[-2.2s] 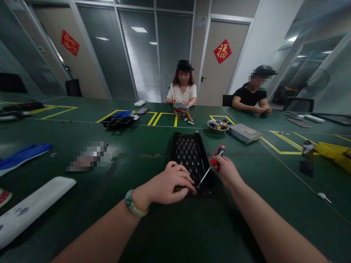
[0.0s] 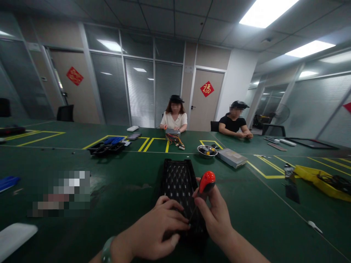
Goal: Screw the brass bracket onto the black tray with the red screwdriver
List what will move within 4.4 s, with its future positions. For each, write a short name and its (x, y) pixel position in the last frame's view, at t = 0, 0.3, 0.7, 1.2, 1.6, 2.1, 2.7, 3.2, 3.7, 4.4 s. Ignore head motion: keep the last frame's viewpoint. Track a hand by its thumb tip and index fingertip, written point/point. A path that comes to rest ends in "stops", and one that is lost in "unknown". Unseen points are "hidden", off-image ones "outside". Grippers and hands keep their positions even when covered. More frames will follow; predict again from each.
right hand: (198, 197)/(198, 184) (199, 196)/(199, 183) (204, 193)/(202, 175) (203, 192)/(201, 177) (205, 192)/(198, 186) (204, 191)/(197, 187) (205, 189)/(200, 180) (196, 197)/(198, 178) (200, 191)/(203, 171) (213, 182)/(210, 171)

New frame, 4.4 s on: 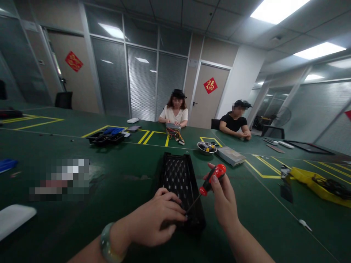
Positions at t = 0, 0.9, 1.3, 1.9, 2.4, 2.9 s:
red and black screwdriver: (208, 184) (199, 175) (194, 180) (189, 180) (187, 182) (183, 184)
left hand: (173, 229)/(192, 225) (172, 199)/(179, 200) (162, 182)/(168, 178) (157, 179)/(148, 167) (159, 184)/(158, 173) (159, 184)/(158, 174)
right hand: (214, 176)/(211, 166) (196, 180)/(198, 168) (191, 185)/(191, 173) (189, 187)/(187, 177) (186, 191)/(184, 181) (183, 192)/(179, 187)

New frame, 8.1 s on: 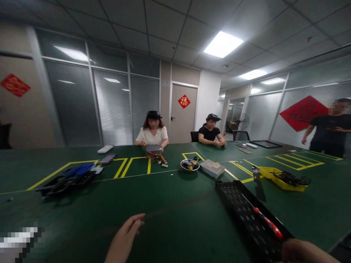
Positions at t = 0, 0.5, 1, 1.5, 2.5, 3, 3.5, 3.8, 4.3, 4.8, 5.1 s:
black perforated tray: (252, 217) (251, 218) (249, 218) (246, 216) (253, 219) (223, 222) (185, 225) (148, 230) (152, 226) (154, 223) (153, 223)
brass bracket with green circuit board: hidden hidden hidden (258, 229) (258, 229) (258, 229) (258, 229) (258, 229) (258, 229) (160, 232) (162, 236)
left hand: (140, 218)/(142, 216) (140, 219)/(144, 216) (141, 219)/(144, 217) (141, 220)/(145, 217) (142, 221)/(146, 217) (139, 220)/(144, 215) (136, 218)/(141, 212) (132, 215)/(136, 206) (138, 219)/(136, 209) stops

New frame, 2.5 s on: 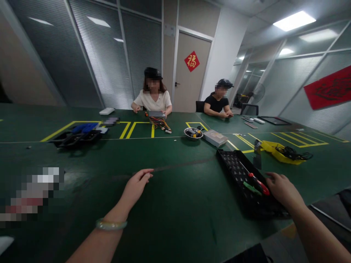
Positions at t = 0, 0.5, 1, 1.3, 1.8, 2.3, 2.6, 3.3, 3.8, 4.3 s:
black perforated tray: (248, 181) (221, 181) (188, 180) (155, 180) (158, 178) (160, 176) (159, 176) (157, 180) (145, 180) (145, 180)
brass bracket with green circuit board: (252, 188) (252, 188) (252, 188) (252, 188) (252, 188) (165, 183) (166, 185) (179, 174) (175, 173) (174, 176)
left hand: (149, 173)/(152, 171) (146, 173)/(151, 170) (144, 171)/(148, 167) (140, 168)/(143, 162) (146, 172)/(143, 164) (146, 173)/(144, 164) (146, 173)/(144, 164) (146, 172)/(144, 164) (155, 176)/(158, 172) (159, 182)/(159, 176)

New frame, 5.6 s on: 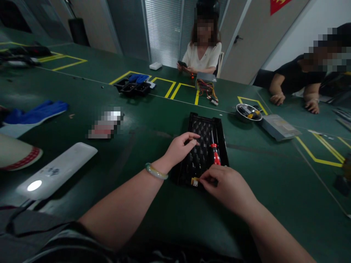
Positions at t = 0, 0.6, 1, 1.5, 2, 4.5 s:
red and black screwdriver: (216, 151) (216, 151) (216, 151) (216, 151) (216, 151) (244, 150)
black perforated tray: (205, 150) (205, 150) (205, 150) (205, 150) (205, 150) (207, 162)
left hand: (196, 141)/(200, 138) (196, 142)/(200, 138) (195, 142)/(201, 139) (196, 143)/(202, 141) (196, 144)/(201, 141) (201, 152)/(205, 149)
right hand: (205, 180)/(203, 182) (201, 180)/(199, 181) (198, 181)/(196, 182) (200, 181)/(197, 182) (199, 181)/(197, 183) (231, 151)/(233, 158)

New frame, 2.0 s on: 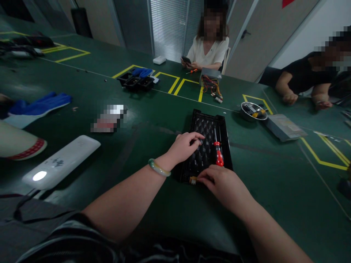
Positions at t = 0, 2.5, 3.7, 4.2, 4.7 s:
red and black screwdriver: (218, 150) (250, 150) (265, 161) (269, 167) (268, 169)
black perforated tray: (209, 148) (211, 160) (214, 160) stops
left hand: (199, 141)/(205, 138) (204, 149)/(208, 147) (210, 158)/(208, 156) (207, 159)/(207, 159) (195, 176)/(192, 173)
right hand: (201, 178)/(199, 180) (236, 149)/(237, 157) (266, 153)/(254, 154) (270, 157)/(257, 158) (262, 159)/(251, 160)

